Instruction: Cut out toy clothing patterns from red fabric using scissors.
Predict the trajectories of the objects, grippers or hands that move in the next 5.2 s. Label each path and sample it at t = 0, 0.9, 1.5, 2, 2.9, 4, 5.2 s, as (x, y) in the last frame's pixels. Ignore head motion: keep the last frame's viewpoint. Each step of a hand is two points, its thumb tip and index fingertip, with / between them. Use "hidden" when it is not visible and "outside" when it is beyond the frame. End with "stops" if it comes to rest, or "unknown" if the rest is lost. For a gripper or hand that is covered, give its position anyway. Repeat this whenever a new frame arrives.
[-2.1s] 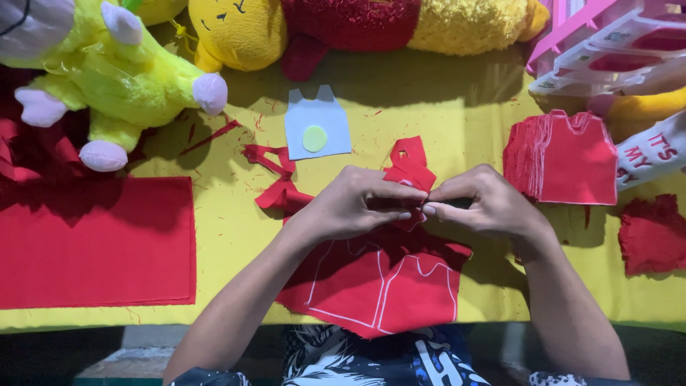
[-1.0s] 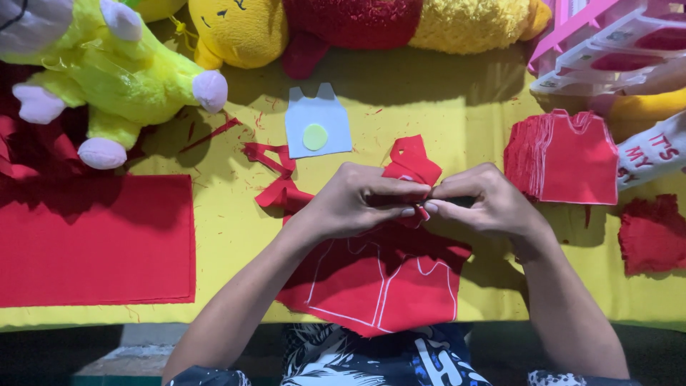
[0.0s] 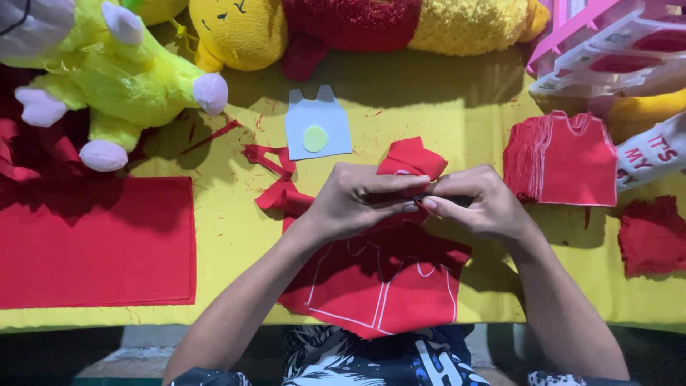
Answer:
small black thread snips: (446, 199) (445, 197) (445, 194) (443, 192) (439, 187) stops
small red fabric piece with a chalk vest outline: (405, 183) (407, 182) (407, 180) (407, 178) (403, 172) (405, 168) (404, 165)
left hand: (416, 207)/(426, 181) (416, 203)/(430, 174) (415, 200)/(422, 167) (418, 198)/(421, 159) (416, 191)/(416, 154) (409, 185)/(407, 153) (412, 180)/(407, 143)
right hand: (426, 202)/(427, 211) (426, 199)/(425, 203) (428, 196)/(422, 197) (426, 189)/(418, 195) (426, 185)/(415, 195) (425, 182)/(413, 182) (425, 181)/(416, 187)

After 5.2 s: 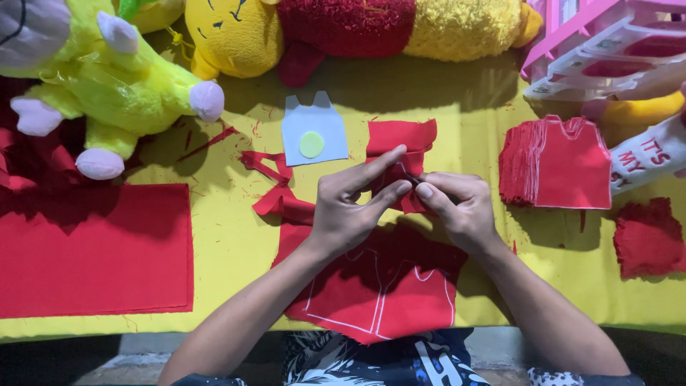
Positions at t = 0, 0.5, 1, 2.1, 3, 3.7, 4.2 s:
small black thread snips: (431, 188) (428, 186) (429, 187) (431, 184) (431, 184) (438, 173) (450, 178)
small red fabric piece with a chalk vest outline: (400, 169) (402, 169) (403, 170) (405, 170) (405, 170) (401, 172) (391, 185)
left hand: (408, 184)/(402, 147) (410, 182)/(399, 138) (408, 184)/(397, 141) (413, 181)/(406, 142) (414, 183)/(406, 143) (395, 171)/(391, 135) (385, 165)/(397, 139)
right hand: (421, 184)/(413, 190) (421, 184)/(412, 193) (421, 184)/(410, 187) (424, 181)/(414, 184) (424, 181)/(415, 194) (443, 173)/(420, 180) (457, 167)/(425, 171)

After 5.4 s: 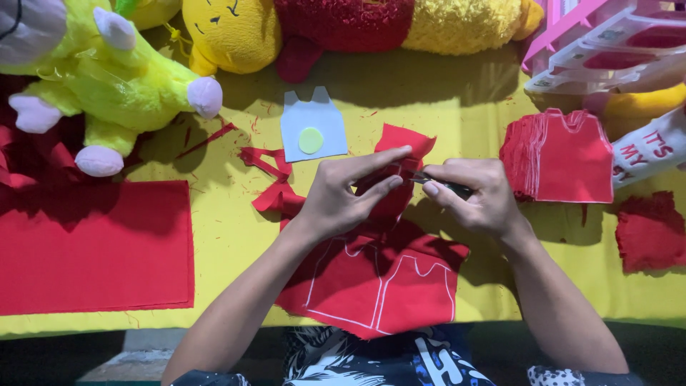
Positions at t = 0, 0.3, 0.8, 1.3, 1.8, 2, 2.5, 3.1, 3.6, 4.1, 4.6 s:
left hand: (397, 179)/(407, 151) (405, 185)/(416, 154) (405, 192)/(420, 161) (404, 196)/(420, 163) (404, 198)/(420, 166) (404, 199)/(419, 165) (404, 198)/(420, 166) (404, 198)/(421, 167) (403, 185)/(416, 141) (394, 169)/(396, 163) (399, 178)/(399, 158)
right hand: (428, 185)/(417, 176) (428, 180)/(422, 180) (426, 184)/(422, 190) (424, 187)/(425, 197) (421, 188)/(423, 197) (419, 190)/(421, 198) (419, 188)/(421, 198) (420, 188)/(423, 199) (424, 184)/(415, 186) (430, 175)/(419, 178) (432, 177)/(422, 180)

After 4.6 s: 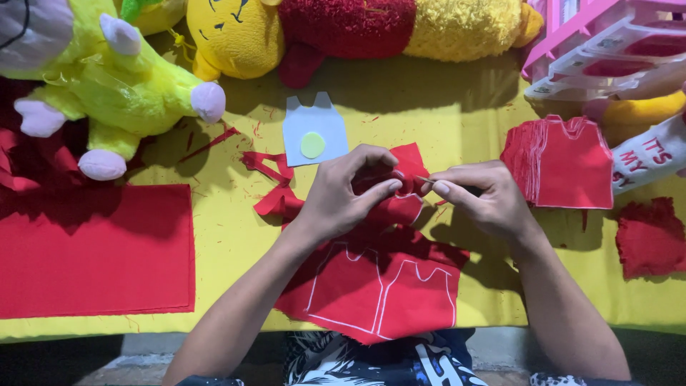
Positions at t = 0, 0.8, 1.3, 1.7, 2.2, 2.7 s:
small black thread snips: (445, 187) (441, 199) stops
small red fabric piece with a chalk vest outline: (391, 203) (383, 211) stops
left hand: (399, 184)/(398, 165) (400, 204)/(409, 188) (402, 208)/(413, 191) (403, 213)/(417, 197) stops
right hand: (432, 184)/(421, 187) (429, 204)/(416, 198) (425, 205)/(413, 197) (421, 206)/(411, 206) (424, 206)/(414, 209) (421, 210)/(412, 212)

